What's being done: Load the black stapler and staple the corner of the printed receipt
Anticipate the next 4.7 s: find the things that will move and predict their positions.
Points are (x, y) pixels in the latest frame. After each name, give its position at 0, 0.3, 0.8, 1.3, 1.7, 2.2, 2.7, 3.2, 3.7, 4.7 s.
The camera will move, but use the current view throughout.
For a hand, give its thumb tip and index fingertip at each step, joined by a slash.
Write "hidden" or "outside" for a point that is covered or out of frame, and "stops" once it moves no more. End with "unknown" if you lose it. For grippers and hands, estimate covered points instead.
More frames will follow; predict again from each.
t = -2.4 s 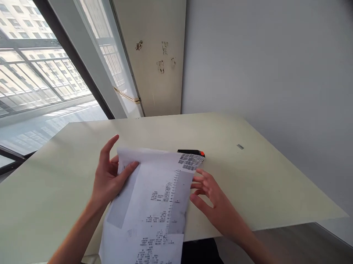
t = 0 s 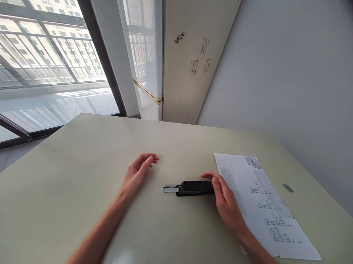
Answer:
black stapler with orange button: (197, 188) (196, 191) (189, 211) (187, 211) (187, 213) (201, 192) (203, 191) (202, 191) (200, 192) (160, 148)
shorter strip of staples: (170, 190) (167, 187) (168, 187) (169, 188) (169, 188) hidden hidden hidden hidden (160, 192)
left hand: (152, 156)/(156, 158) (158, 157)/(169, 163) (163, 172)/(169, 171) (166, 172)/(169, 171) (168, 172)/(169, 174) (171, 174)/(175, 166) (175, 181)/(176, 162) (184, 189)/(189, 178) (177, 180)/(178, 182) (159, 171)/(167, 174)
right hand: (214, 179)/(204, 177) (196, 195)/(198, 188) (196, 200)/(187, 204) (194, 202)/(184, 202) (193, 201)/(177, 201) (205, 192)/(204, 179) (203, 193)/(202, 178) (203, 193)/(202, 179) (201, 195)/(201, 180) (160, 151)/(157, 144)

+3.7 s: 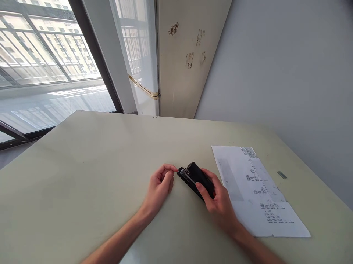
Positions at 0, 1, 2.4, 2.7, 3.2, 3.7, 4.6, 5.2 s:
black stapler with orange button: (197, 182) (158, 142) (158, 137) stops
shorter strip of staples: hidden (155, 185) hidden (235, 183) (295, 186) stops
left hand: (174, 171)/(176, 173) (156, 163)/(165, 166) (153, 160)/(169, 158) (154, 159)/(167, 156) (154, 158)/(164, 155) (156, 158)/(163, 155) stops
right hand: (198, 184)/(198, 171) (157, 145)/(154, 138) (173, 189)/(167, 183) (237, 186)/(235, 176) (294, 188)/(298, 185) (287, 182)/(291, 175) (297, 175)/(295, 167) (282, 174)/(287, 169)

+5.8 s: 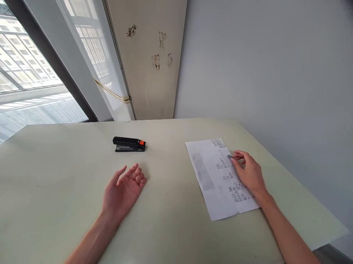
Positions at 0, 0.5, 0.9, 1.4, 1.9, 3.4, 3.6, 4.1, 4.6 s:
printed paper receipt: (220, 177) (212, 177) (194, 191) (176, 204) (172, 208) (134, 217) (119, 221) stops
black stapler with orange button: (129, 144) (129, 144) (129, 144) (129, 144) (129, 144) (129, 144) (129, 144) (129, 144) (142, 145)
longer strip of staples: (231, 157) (221, 161) (204, 167) (186, 178) (182, 180) (139, 192) stops
left hand: (128, 169)/(134, 166) (131, 169)/(136, 166) (141, 168)/(144, 169) (152, 176)/(156, 180) (157, 182)/(158, 183) (134, 180)/(131, 183) (124, 181)/(117, 185) (131, 146)/(129, 135) (147, 145)/(141, 142)
right hand: (233, 159)/(235, 153) (220, 163)/(221, 156) (205, 172)/(203, 163) (191, 183)/(186, 176) (187, 185)/(182, 180) (183, 177)/(183, 179) (183, 178)/(182, 180) (184, 179)/(184, 182) (188, 171)/(188, 172)

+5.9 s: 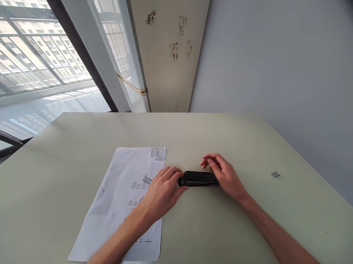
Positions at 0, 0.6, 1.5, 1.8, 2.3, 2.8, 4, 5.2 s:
black stapler with orange button: (199, 179) (197, 180) (201, 178) (201, 178) (201, 177) (201, 177) (201, 186) (198, 184)
longer strip of staples: (147, 180) (147, 180) (146, 183) (150, 179) (165, 178) (172, 178) (184, 191) hidden
left hand: (186, 186)/(186, 181) (185, 184)/(183, 184) (145, 185)/(148, 182) (146, 181)/(149, 181) (162, 180)/(166, 177) (168, 179)/(171, 178) (187, 199)/(183, 193) (152, 155)/(149, 149)
right hand: (209, 158)/(204, 160) (197, 183)/(195, 175) (198, 184)/(197, 177) (198, 183)/(198, 177) (198, 184)/(198, 175) (198, 183)/(198, 175) (198, 195)/(197, 186) (197, 192)/(194, 181)

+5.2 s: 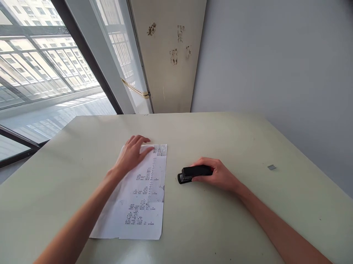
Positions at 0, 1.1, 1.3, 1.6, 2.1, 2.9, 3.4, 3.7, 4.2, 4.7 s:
printed paper receipt: (137, 191) (145, 210) (152, 212) (161, 213) (163, 213) (153, 216) stops
black stapler with orange button: (195, 174) (198, 168) (198, 167) (200, 166) (200, 164) (196, 165) (194, 166) stops
left hand: (155, 149)/(152, 145) (151, 155)/(147, 158) (157, 157)/(152, 160) (161, 157)/(158, 160) (165, 160)/(163, 156) (183, 201)/(187, 184) stops
right hand: (193, 180)/(192, 172) (195, 175)/(194, 167) (194, 173)/(194, 165) (194, 171)/(195, 164) (195, 170)/(195, 162) (185, 149)/(185, 152) (182, 151)/(182, 153) stops

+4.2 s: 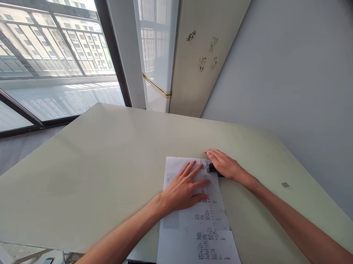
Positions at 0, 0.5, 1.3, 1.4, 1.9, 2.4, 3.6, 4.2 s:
printed paper receipt: (195, 208) (195, 208) (195, 208) (195, 208) (195, 208) (195, 208) (195, 208) (198, 192)
black stapler with orange button: (217, 169) (216, 169) (216, 169) (216, 169) (216, 169) (224, 171) (223, 170) (225, 156)
left hand: (208, 199)/(210, 184) (209, 198)/(211, 184) (210, 199)/(212, 184) (210, 200)/(212, 184) (210, 200)/(211, 184) (210, 199)/(212, 184) (177, 178)/(176, 159) (175, 152)/(168, 153)
right hand: (209, 154)/(204, 156) (209, 154)/(204, 156) (209, 154)/(204, 157) (209, 154)/(204, 157) (209, 155)/(204, 156) (206, 157)/(202, 153) (224, 166)/(216, 160) (229, 159)/(227, 155)

